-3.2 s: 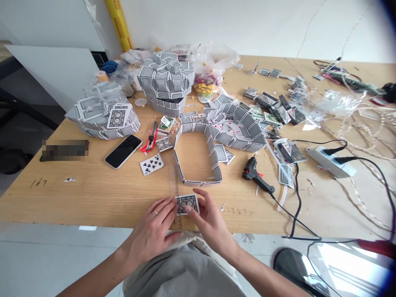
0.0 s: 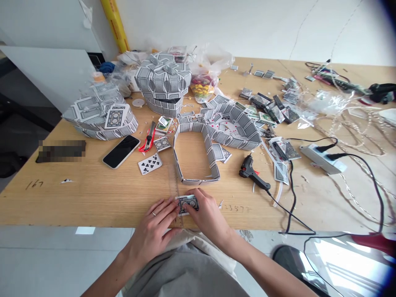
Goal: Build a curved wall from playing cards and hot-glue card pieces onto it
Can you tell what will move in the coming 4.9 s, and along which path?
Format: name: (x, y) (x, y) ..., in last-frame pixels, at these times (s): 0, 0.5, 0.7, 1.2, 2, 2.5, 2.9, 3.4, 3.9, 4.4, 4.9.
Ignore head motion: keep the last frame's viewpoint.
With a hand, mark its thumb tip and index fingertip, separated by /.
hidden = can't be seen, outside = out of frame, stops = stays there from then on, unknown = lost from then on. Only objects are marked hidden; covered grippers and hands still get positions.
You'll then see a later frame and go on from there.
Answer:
ten of clubs playing card: (187, 204) (187, 203) (187, 204) (187, 203) (176, 208) (178, 208) (179, 207) (184, 208) (190, 167) (200, 113) (203, 128)
left hand: (179, 227)/(183, 209) (179, 225)/(182, 210) (180, 225)/(183, 209) (181, 225)/(183, 209) (181, 226)/(183, 211) (181, 225)/(183, 211) (180, 226)/(182, 211) (172, 228)/(180, 210) (174, 193)/(180, 173) (198, 105)/(199, 109) (194, 112)/(200, 115)
right hand: (188, 204)/(185, 198) (187, 204)/(185, 198) (188, 204)/(185, 199) (188, 204)/(185, 198) (183, 203)/(179, 201) (191, 195)/(182, 201) (184, 221)/(180, 208) (188, 223)/(184, 199) (183, 191)/(194, 163) (211, 105)/(208, 91) (210, 109)/(209, 112)

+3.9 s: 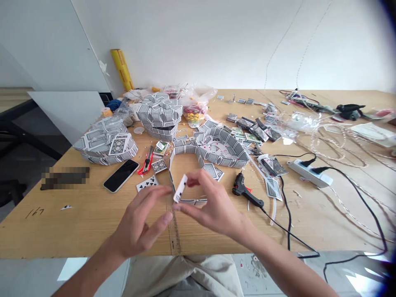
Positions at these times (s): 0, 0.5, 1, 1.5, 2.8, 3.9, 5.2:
ten of clubs playing card: (181, 188) (184, 144) (188, 155) (186, 136) (189, 127) (189, 148) (168, 130)
left hand: (167, 213)/(173, 194) (182, 139)/(185, 141) (181, 143)/(186, 145) (180, 137)/(180, 118) (181, 139)/(172, 126) (186, 141)/(184, 139) (176, 137)/(168, 125)
right hand: (174, 210)/(184, 184) (191, 139)/(189, 129) (191, 141)/(192, 143) (193, 139)/(202, 133) (192, 145)/(198, 146) (196, 138)/(193, 141) (195, 217)/(189, 201)

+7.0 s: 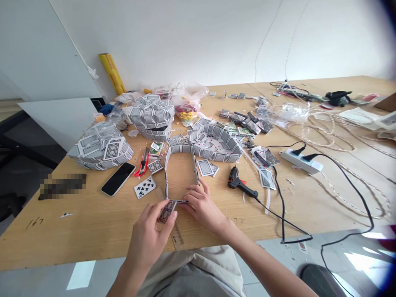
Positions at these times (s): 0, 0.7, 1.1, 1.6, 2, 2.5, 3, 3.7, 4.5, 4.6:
ten of clubs playing card: (166, 211) (175, 211) (175, 211) (173, 208) (173, 200) (173, 188) (173, 192) (174, 194) (174, 195) (179, 195)
curved wall of playing cards: (182, 173) (182, 173) (181, 173) (181, 175) (181, 171) (176, 168) (175, 169) (176, 169) (176, 169) (178, 167)
left hand: (174, 213)/(170, 201) (184, 216)/(172, 200) (173, 213)/(172, 198) (173, 210)/(166, 202) (169, 205)/(165, 202) (170, 190)/(171, 189) (169, 193)/(168, 193) (171, 194)/(168, 197) (175, 193)/(174, 194) (177, 193)/(175, 196)
right hand: (181, 204)/(182, 204) (184, 203)/(179, 199) (187, 202)/(178, 205) (174, 204)/(175, 206) (175, 196)/(177, 204) (173, 183)/(173, 186) (174, 190)/(174, 188) (174, 194)/(174, 192) (174, 194)/(177, 194) (180, 197)/(181, 193)

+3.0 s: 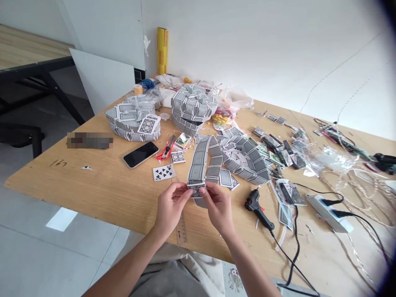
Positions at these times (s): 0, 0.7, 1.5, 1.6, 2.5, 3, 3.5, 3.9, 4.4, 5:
ten of clubs playing card: (196, 190) (195, 192) (200, 194) (205, 196) (201, 217) (203, 216) (203, 213) (206, 214) (205, 212) (205, 211)
curved wall of playing cards: (204, 168) (204, 168) (208, 169) (212, 168) (204, 182) (207, 183) (207, 180) stops
left hand: (192, 189)/(189, 188) (193, 190)/(187, 192) (202, 192)/(197, 192) (204, 193)/(200, 195) (199, 219)/(203, 217) (200, 218)/(205, 216) (201, 213)/(203, 215) (200, 210)/(203, 215) (199, 210)/(204, 214) (198, 208)/(207, 208)
right hand: (200, 189)/(197, 186) (198, 192)/(196, 189) (203, 194)/(202, 194) (207, 198)/(207, 195) unknown

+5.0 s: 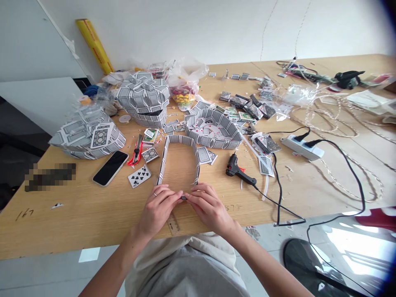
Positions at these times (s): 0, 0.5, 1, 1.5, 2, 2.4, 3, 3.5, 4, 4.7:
left hand: (178, 197)/(184, 194) (178, 198)/(184, 194) (178, 197)/(183, 197) (177, 196)/(181, 202) (179, 201)/(184, 195) (175, 205)/(184, 203) (178, 204)/(182, 201) (178, 201)/(176, 200) (178, 202)/(179, 200) (179, 200)/(181, 202)

